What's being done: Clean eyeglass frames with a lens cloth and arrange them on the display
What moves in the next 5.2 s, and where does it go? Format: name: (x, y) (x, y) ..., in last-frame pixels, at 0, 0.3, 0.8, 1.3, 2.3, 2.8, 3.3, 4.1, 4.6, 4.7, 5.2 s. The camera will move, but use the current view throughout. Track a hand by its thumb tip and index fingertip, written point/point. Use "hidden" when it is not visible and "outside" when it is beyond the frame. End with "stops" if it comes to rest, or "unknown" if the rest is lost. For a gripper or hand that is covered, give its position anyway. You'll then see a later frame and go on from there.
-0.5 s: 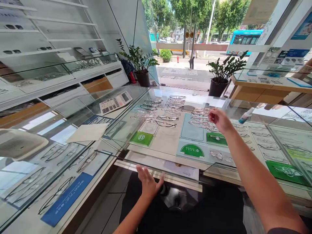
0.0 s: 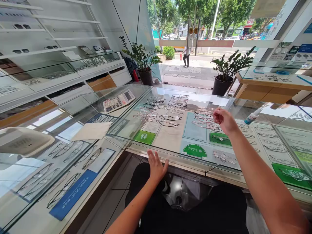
thin wire-frame eyeglasses: (208, 115) (208, 115) (208, 115) (208, 113) (212, 112) (195, 95) (197, 99) (198, 100) (194, 96) (194, 96) (204, 95)
left hand: (166, 159)/(155, 153) (156, 157)/(155, 153) (169, 123)/(169, 123) (171, 118)/(170, 122) (204, 118)/(201, 120) (192, 99)/(191, 103) (197, 103)/(194, 108) (189, 93)/(189, 96) (193, 98)/(193, 100) (193, 98)/(194, 99) (194, 100)/(194, 103)
right hand: (214, 111)/(216, 115) (215, 111)/(215, 115) (215, 111)/(216, 115) (215, 111)/(216, 115) (227, 105)/(226, 110) (192, 101)/(193, 105) (197, 103)/(197, 107) (206, 103)/(206, 106) (195, 111)/(193, 102) (196, 110)/(195, 100) (210, 102)/(215, 91)

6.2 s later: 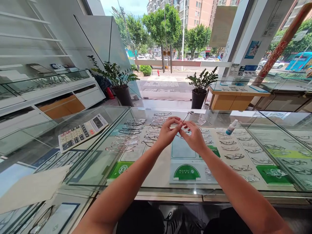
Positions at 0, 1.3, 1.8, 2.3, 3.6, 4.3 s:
thin wire-frame eyeglasses: (186, 120) (266, 94) (260, 95) (187, 119) (191, 119) (182, 126)
small lens cleaner spray bottle: (232, 127) hidden (205, 119) (164, 122) (186, 128) (173, 127)
right hand: (179, 129)/(178, 125) (254, 104)/(251, 95) (249, 103)/(241, 98) (188, 123)/(181, 127) (190, 121)/(183, 125) (184, 126)/(178, 133)

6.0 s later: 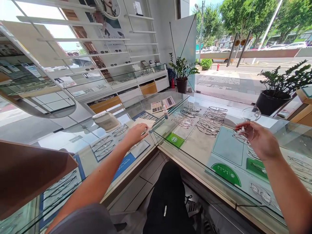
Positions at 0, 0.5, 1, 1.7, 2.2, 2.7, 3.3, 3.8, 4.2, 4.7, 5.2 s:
thin wire-frame eyeglasses: (249, 122) (248, 122) (248, 121) (247, 120) (240, 121) (241, 121) (243, 120) (243, 121) (242, 120) (241, 120) (239, 120)
beige lens cloth: (145, 123) (145, 122) (187, 115) (239, 115) (239, 116) (236, 118) (247, 114) (246, 114) (242, 115) (241, 115) (237, 116)
left hand: (148, 134)/(148, 129) (145, 126)/(147, 124) (186, 96)/(186, 100) (235, 108)/(236, 112) (240, 112)/(244, 112) (234, 109)/(237, 104) (242, 112)/(238, 118) (243, 116)/(239, 118) (242, 119)/(236, 116) (245, 121)/(240, 120) (245, 118)/(238, 117)
right hand: (249, 122)/(240, 125) (249, 122)/(240, 125) (250, 122)/(239, 125) (245, 120)/(235, 124) (242, 121)/(233, 125) (241, 121)/(233, 126) (245, 121)/(236, 126) (244, 121)/(236, 127) (243, 122)/(236, 129) (241, 123)/(236, 130) (239, 123)/(234, 131)

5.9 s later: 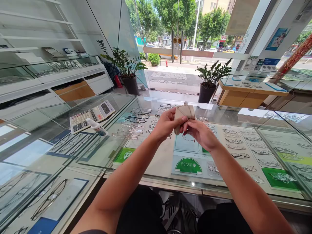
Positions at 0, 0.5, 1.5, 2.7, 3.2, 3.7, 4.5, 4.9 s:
beige lens cloth: (183, 116) (181, 118) (180, 120) (183, 118) (182, 118) (181, 122) stops
left hand: (189, 117)/(186, 117) (188, 114)/(180, 119) (187, 115)/(182, 118) (192, 120)/(191, 118) (192, 120)/(186, 119) (185, 110)/(184, 120) (188, 123)/(188, 114) (191, 121)/(186, 117)
right hand: (188, 121)/(185, 131) (184, 125)/(181, 137) (184, 127)/(182, 136) (189, 122)/(186, 130) (187, 125)/(184, 133) (185, 126)/(184, 135) (191, 121)/(188, 130) (188, 124)/(185, 132)

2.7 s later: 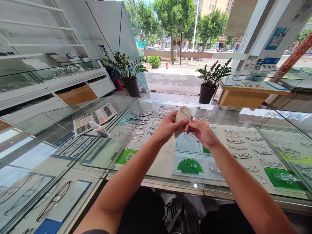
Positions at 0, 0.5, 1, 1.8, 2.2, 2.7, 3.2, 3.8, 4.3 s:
thin wire-frame eyeglasses: (187, 122) (186, 123) (186, 125) (187, 122) (188, 123) (187, 125) (186, 124) (192, 117) (197, 113)
beige lens cloth: (182, 119) (181, 119) (181, 123) (182, 123) (182, 123) (183, 123) (182, 120) (182, 123) (189, 130)
left hand: (191, 121)/(190, 118) (191, 120)/(186, 120) (184, 111)/(184, 121) (188, 123)/(187, 115) (191, 122)/(186, 118) (182, 113)/(183, 118) (190, 118)/(185, 117) (182, 110)/(184, 115) (191, 119)/(192, 127)
right hand: (189, 123)/(186, 131) (187, 126)/(184, 134) (185, 127)/(183, 135) (191, 122)/(188, 131) (187, 125)/(185, 133) (188, 126)/(184, 133) (188, 125)/(185, 131) (196, 118)/(192, 122) (200, 114)/(195, 116)

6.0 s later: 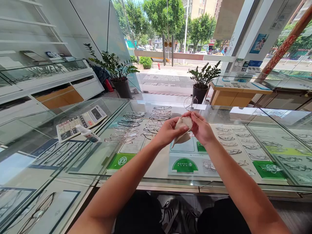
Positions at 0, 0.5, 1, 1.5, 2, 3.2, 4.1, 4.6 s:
beige lens cloth: (182, 130) (181, 129) (179, 130) (179, 130) (177, 128) (178, 130) (176, 128) (180, 130)
left hand: (190, 128)/(189, 126) (189, 127)/(188, 125) (186, 127)/(187, 123) (187, 128)/(185, 124) (188, 125)/(183, 123) (181, 116)/(182, 119) (186, 121)/(183, 120) (187, 123)/(187, 123)
right hand: (191, 113)/(186, 116) (190, 117)/(184, 116) (189, 117)/(185, 115) (189, 117)/(186, 115) (186, 118)/(182, 116) (184, 121)/(181, 113) (185, 119)/(181, 116) (190, 115)/(187, 114)

